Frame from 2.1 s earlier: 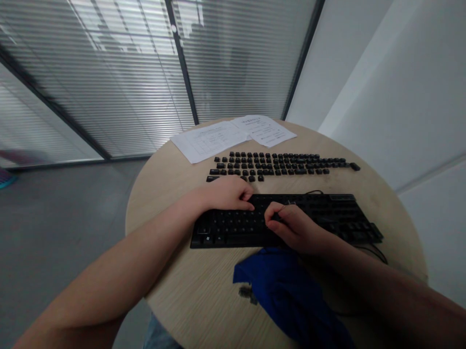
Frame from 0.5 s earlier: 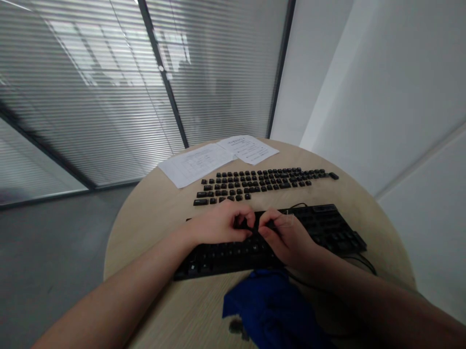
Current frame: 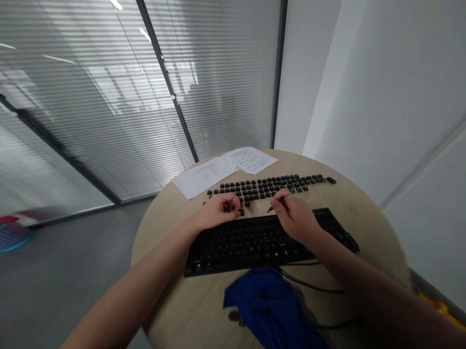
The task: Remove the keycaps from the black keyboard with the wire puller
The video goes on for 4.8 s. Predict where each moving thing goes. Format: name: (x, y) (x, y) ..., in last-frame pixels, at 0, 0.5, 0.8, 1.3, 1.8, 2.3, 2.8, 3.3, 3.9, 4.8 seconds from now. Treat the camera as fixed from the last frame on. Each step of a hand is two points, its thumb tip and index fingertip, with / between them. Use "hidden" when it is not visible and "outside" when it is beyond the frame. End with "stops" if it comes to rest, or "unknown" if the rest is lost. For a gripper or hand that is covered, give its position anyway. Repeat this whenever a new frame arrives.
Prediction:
wire keycap puller: (278, 203) (291, 190) (291, 191) (290, 191) (288, 191) (269, 221) (264, 229) (262, 239) (267, 230) (269, 219)
black keycap: (242, 211) (255, 202) (251, 200) (251, 200) (253, 203) stops
black keycap: hidden hidden hidden hidden hidden hidden hidden hidden (255, 246) (240, 222)
left hand: (239, 214)/(238, 212) (254, 205)/(259, 201) (252, 204)/(255, 202) (251, 204)/(253, 203) (236, 210)/(239, 211) (236, 236)/(251, 227) (242, 238)/(252, 230) (242, 237)/(252, 229) (241, 236)/(250, 229) (240, 226)/(245, 224)
right hand: (271, 200)/(272, 207) (284, 187)/(284, 192) (282, 187)/(283, 194) (282, 188)/(282, 194) (281, 190)/(281, 195) (260, 219)/(265, 229) (254, 234)/(260, 242) (252, 248)/(258, 252) (258, 235)/(262, 241) (257, 222)/(260, 227)

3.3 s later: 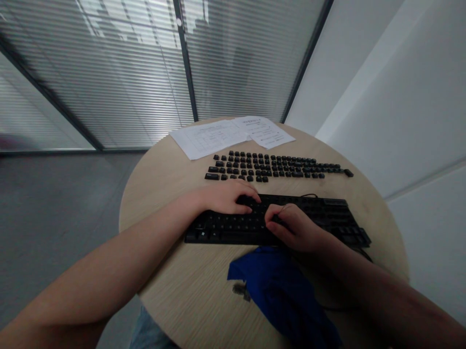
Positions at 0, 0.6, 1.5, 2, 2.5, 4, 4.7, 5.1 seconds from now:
wire keycap puller: (278, 218) (288, 210) (292, 199) (329, 172) (337, 169) (334, 169) (298, 192) (287, 201)
black keycap: hidden (269, 224) (255, 196) (267, 177) (269, 176) stops
left hand: (250, 212)/(261, 205) (250, 210)/(260, 204) (254, 200)/(259, 198) (267, 181)/(270, 179) (269, 181)/(268, 180) (247, 197)/(252, 192) (240, 204)/(259, 205) (237, 206)/(255, 209)
right hand: (265, 225)/(271, 230) (279, 213)/(277, 220) (279, 199)/(278, 205) (320, 167)/(316, 174) (326, 165)/(321, 171) (323, 166)/(318, 172) (286, 191)/(286, 200) (278, 201)/(276, 212)

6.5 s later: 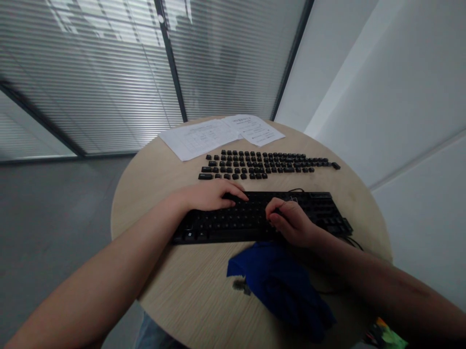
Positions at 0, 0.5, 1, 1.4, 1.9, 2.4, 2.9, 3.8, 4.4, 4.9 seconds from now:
wire keycap puller: (278, 210) (285, 203) (280, 205) (274, 210) (330, 168) (340, 163) (342, 162) (316, 172) (285, 205) (283, 215)
black keycap: (267, 228) (261, 217) (254, 204) (248, 205) (251, 189) (274, 178) (271, 172) stops
left hand: (233, 204)/(249, 204) (239, 208)/(249, 204) (252, 206)/(256, 205) (244, 208)/(252, 207) (249, 194)/(254, 189) (271, 184)/(273, 184) (268, 177)/(268, 177) (238, 195)/(242, 190) (231, 200)/(241, 198) (231, 200)/(240, 198)
right hand: (267, 215)/(268, 221) (275, 206)/(272, 213) (271, 208)/(268, 211) (266, 211)/(265, 215) (324, 165)/(318, 171) (333, 157)/(325, 163) (333, 157)/(326, 163) (316, 167)/(308, 178) (275, 212)/(279, 221) (274, 225)/(279, 229)

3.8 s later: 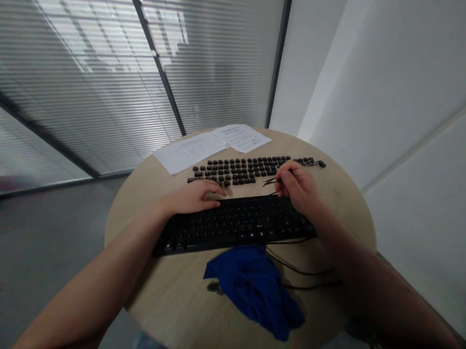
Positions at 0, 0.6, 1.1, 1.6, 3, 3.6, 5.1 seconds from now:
wire keycap puller: (280, 177) (255, 210) (253, 221) (253, 220) (260, 214) (255, 215) (255, 212)
black keycap: hidden hidden hidden (242, 236) (233, 223) (228, 214) (230, 206)
left hand: (218, 204)/(224, 199) (212, 209)/(222, 207) (212, 209)/(222, 207) (212, 209)/(222, 206) (211, 207)/(221, 206) (229, 217)/(234, 216) (229, 213)/(230, 208)
right hand: (277, 173)/(277, 183) (244, 219)/(251, 226) (243, 231)/(250, 235) (243, 229)/(251, 234) (255, 213)/(254, 219) (246, 223)/(246, 224) (237, 212)/(235, 215)

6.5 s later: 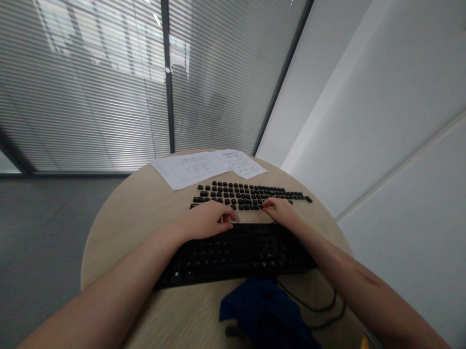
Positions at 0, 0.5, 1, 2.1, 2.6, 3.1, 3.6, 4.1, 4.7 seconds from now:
wire keycap puller: (275, 213) (306, 206) (279, 224) (282, 238) (280, 238) (281, 247) (282, 240) (281, 244) (285, 244)
black keycap: hidden hidden hidden hidden hidden hidden hidden (273, 262) (269, 249)
left hand: (229, 226)/(235, 224) (229, 225)/(234, 223) (226, 224)/(231, 221) (230, 240)/(230, 237) stops
right hand: (265, 208)/(262, 208) (301, 189)/(288, 195) (282, 220)/(276, 221) (275, 241)/(275, 247) (275, 241)/(274, 247) (271, 253)/(274, 254) (276, 243)/(274, 247) (273, 250)/(275, 255) (277, 250)/(276, 254)

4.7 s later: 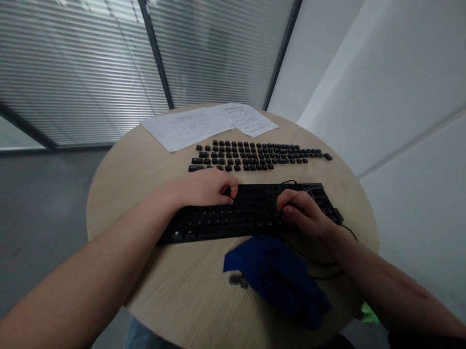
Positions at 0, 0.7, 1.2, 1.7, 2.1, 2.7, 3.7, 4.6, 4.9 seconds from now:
wire keycap puller: (291, 205) (289, 203) (286, 204) (299, 196) (290, 206) (302, 182) (292, 170) (304, 193) (297, 193)
black keycap: (272, 210) (256, 198) (250, 196) (250, 186) (264, 197) (284, 173) (275, 166) stops
left hand: (229, 201)/(231, 200) (252, 202)/(255, 197) (250, 200)/(253, 199) (251, 190)/(254, 187) (259, 199)/(257, 197) (243, 188)/(238, 190) (231, 191)/(226, 193) (230, 188)/(225, 192) (228, 189)/(228, 186)
right hand: (281, 211)/(280, 215) (285, 210)/(281, 207) (279, 210)/(275, 209) (306, 188)/(288, 196) (271, 202)/(267, 193) (285, 180)/(284, 175) (278, 168)/(277, 165) (313, 178)/(296, 190) (304, 187)/(293, 190)

